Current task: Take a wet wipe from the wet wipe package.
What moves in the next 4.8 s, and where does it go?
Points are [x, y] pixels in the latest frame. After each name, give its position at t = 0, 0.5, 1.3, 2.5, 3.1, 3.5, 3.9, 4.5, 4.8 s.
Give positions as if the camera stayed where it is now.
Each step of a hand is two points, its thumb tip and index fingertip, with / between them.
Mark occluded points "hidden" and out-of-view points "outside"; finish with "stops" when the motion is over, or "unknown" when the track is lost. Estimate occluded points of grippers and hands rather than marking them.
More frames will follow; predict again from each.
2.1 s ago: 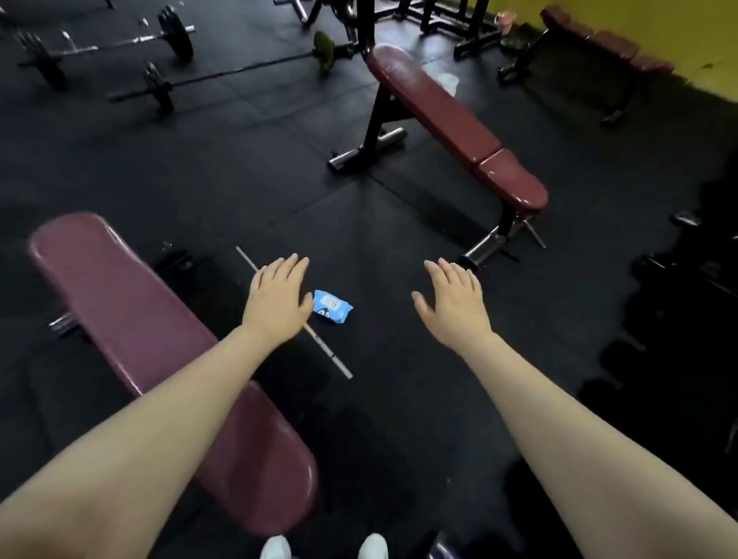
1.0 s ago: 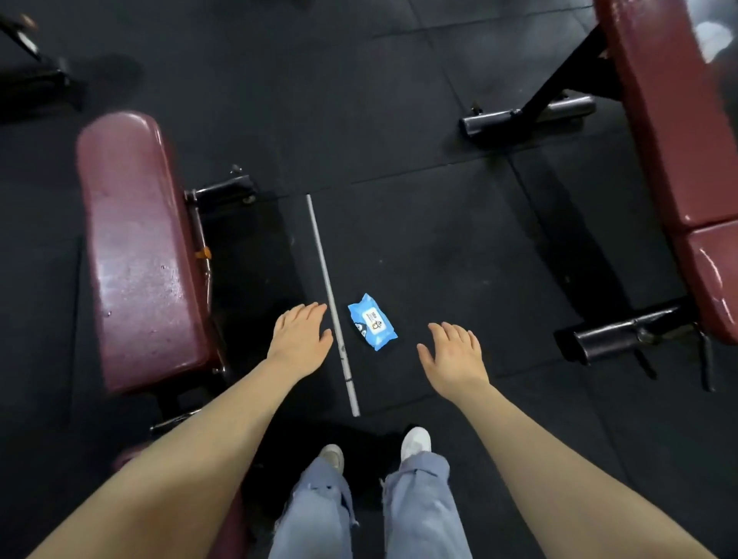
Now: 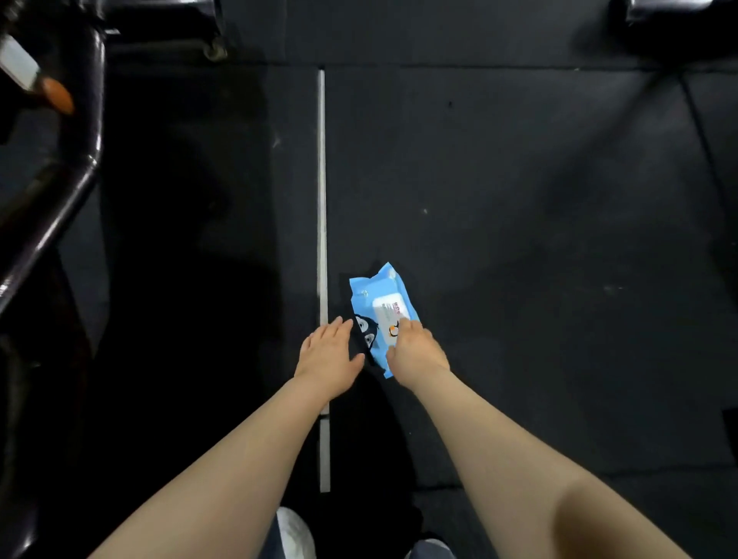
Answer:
left hand: [363, 351]/[348, 314] [366, 356]/[365, 315] [368, 347]/[376, 306] [366, 341]/[386, 314] [377, 344]/[389, 311] [379, 350]/[384, 301] [373, 339]/[380, 298] [378, 340]/[381, 295] [382, 344]/[381, 295]
right hand: [394, 345]/[404, 321] [379, 314]/[397, 316] [415, 313]/[419, 296] [405, 331]/[396, 318] [402, 312]/[400, 317] [401, 289]/[395, 293] [405, 287]/[399, 292] [395, 315]/[396, 318] [397, 312]/[400, 320]

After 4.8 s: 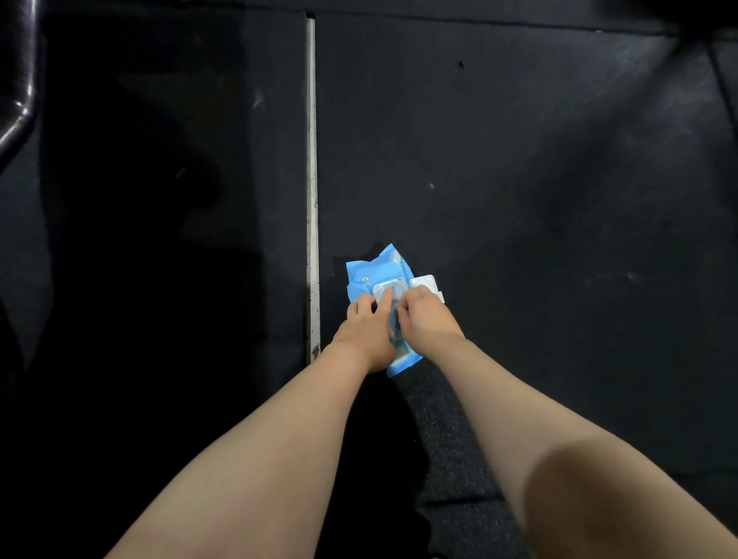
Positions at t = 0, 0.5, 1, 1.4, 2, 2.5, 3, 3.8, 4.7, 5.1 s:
blue wet wipe package: [392, 308] [392, 308] [389, 308] [392, 308] [389, 308] [392, 308] [391, 307] [392, 306] [397, 322] [397, 322]
white wet wipe: hidden hidden hidden hidden hidden [475, 239] [454, 266] [434, 273] [507, 257] hidden
left hand: [386, 341]/[386, 283] [384, 344]/[384, 286] [375, 345]/[383, 290] [382, 348]/[384, 289] [375, 348]/[383, 290] [373, 335]/[387, 289] [383, 359]/[408, 318] [382, 359]/[399, 314] [420, 200]/[441, 270] unknown
right hand: [404, 303]/[408, 312] [403, 310]/[410, 311] [409, 307]/[410, 320] [418, 286]/[428, 301] [409, 305]/[420, 320] [486, 267]/[482, 287] [469, 274]/[453, 279] [450, 278]/[438, 289] [579, 301]/[569, 162] unknown

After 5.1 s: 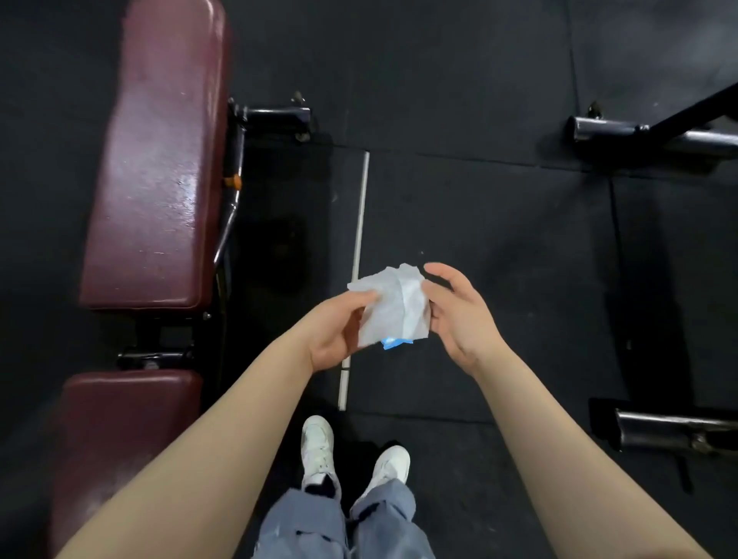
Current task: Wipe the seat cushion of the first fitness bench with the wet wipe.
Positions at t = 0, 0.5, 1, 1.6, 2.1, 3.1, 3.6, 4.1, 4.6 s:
white wet wipe: [392, 304] [347, 276] [178, 93] outside outside outside outside [145, 6] [142, 39]
left hand: [377, 295]/[388, 294] [291, 273]/[309, 271] [114, 87]/[106, 49] outside outside [129, 27]/[116, 42] [136, 89]/[104, 97] [135, 96]/[107, 103] [139, 107]/[110, 114]
right hand: [421, 287]/[422, 269] [404, 273]/[397, 225] [236, 91]/[247, 7] outside outside outside outside outside/[147, 0] [147, 23]/[145, 32]

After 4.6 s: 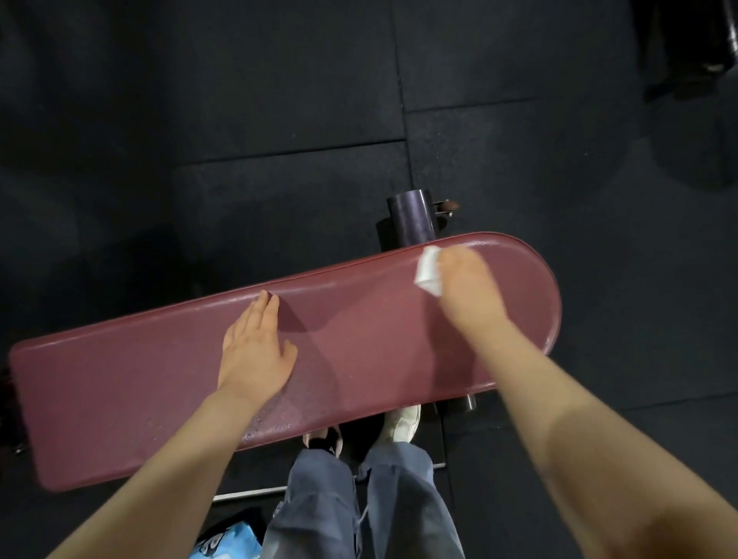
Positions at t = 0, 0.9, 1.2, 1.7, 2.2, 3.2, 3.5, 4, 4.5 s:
white wet wipe: [430, 271] [519, 263] [303, 307] [500, 274] [545, 298] [311, 384] [541, 331] [345, 400] [547, 350]
left hand: [287, 339]/[271, 292] [288, 354]/[275, 307] [278, 368]/[264, 320] [300, 362]/[290, 316] [288, 370]/[282, 328] [296, 380]/[288, 335] [299, 395]/[293, 350] [293, 425]/[289, 382] [279, 453]/[266, 412]
right hand: [455, 279]/[446, 269] [537, 269]/[539, 269] [316, 335]/[312, 313] [493, 308]/[487, 299] [561, 329]/[554, 312] [323, 406]/[303, 396] [539, 342]/[531, 341] [374, 415]/[361, 409] [542, 357]/[540, 356]

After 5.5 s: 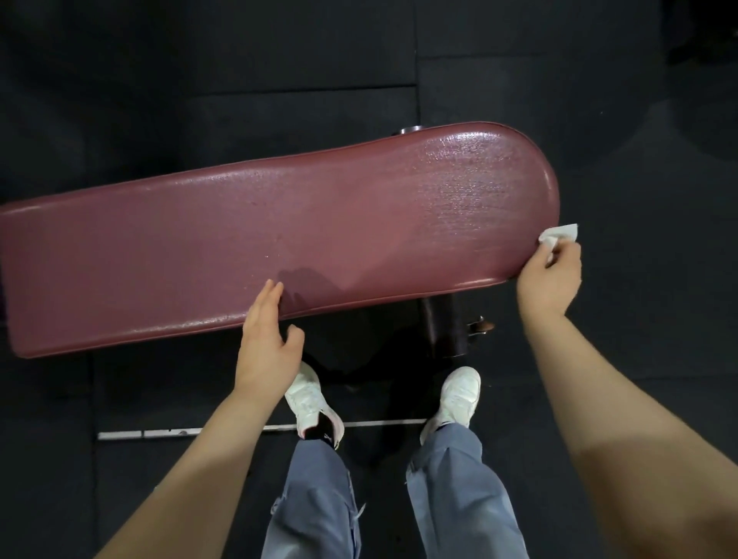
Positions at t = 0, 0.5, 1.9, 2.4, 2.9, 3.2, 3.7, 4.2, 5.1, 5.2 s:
white wet wipe: [558, 237] [315, 280] [364, 295] [388, 292] [416, 282] [443, 125] [458, 130] [487, 129] [532, 186] [544, 129]
left hand: [289, 326]/[278, 282] [259, 323]/[238, 282] [327, 321]/[319, 274] [345, 308]/[336, 260] [366, 298]/[358, 251] [363, 297]/[355, 251] [373, 291]/[361, 247] [402, 284]/[392, 239] [414, 277]/[404, 232] [413, 279]/[404, 234]
right hand: [550, 244]/[541, 252] [321, 297]/[307, 282] [395, 294]/[389, 298] [416, 291]/[415, 301] [451, 291]/[442, 293] [460, 132]/[449, 137] [472, 135]/[471, 140] [504, 134]/[503, 139] [542, 192]/[531, 197] [547, 142]/[539, 149]

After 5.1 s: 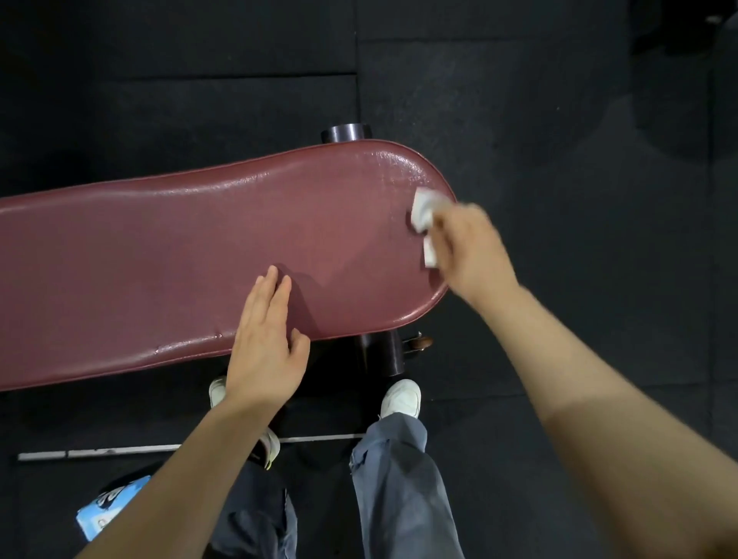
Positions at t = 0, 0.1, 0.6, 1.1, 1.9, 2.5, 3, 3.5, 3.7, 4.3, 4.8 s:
white wet wipe: [428, 219] [445, 149] [431, 309] [301, 147] [401, 128] [472, 237] [380, 337] [214, 355] [113, 398] outside outside
left hand: [291, 325]/[280, 272] [291, 326]/[281, 273] [293, 326]/[281, 273] [246, 321]/[242, 269] [220, 317]/[219, 264] [242, 316]/[237, 262] [221, 362]/[222, 305] [47, 412]/[36, 351] outside outside/[9, 394] outside
right hand: [437, 226]/[427, 231] [448, 166]/[442, 172] [433, 312]/[429, 326] [315, 173]/[307, 174] [429, 145]/[405, 146] [472, 266]/[453, 267] [369, 333]/[369, 332] [209, 344]/[218, 344] [105, 408]/[112, 390] outside outside

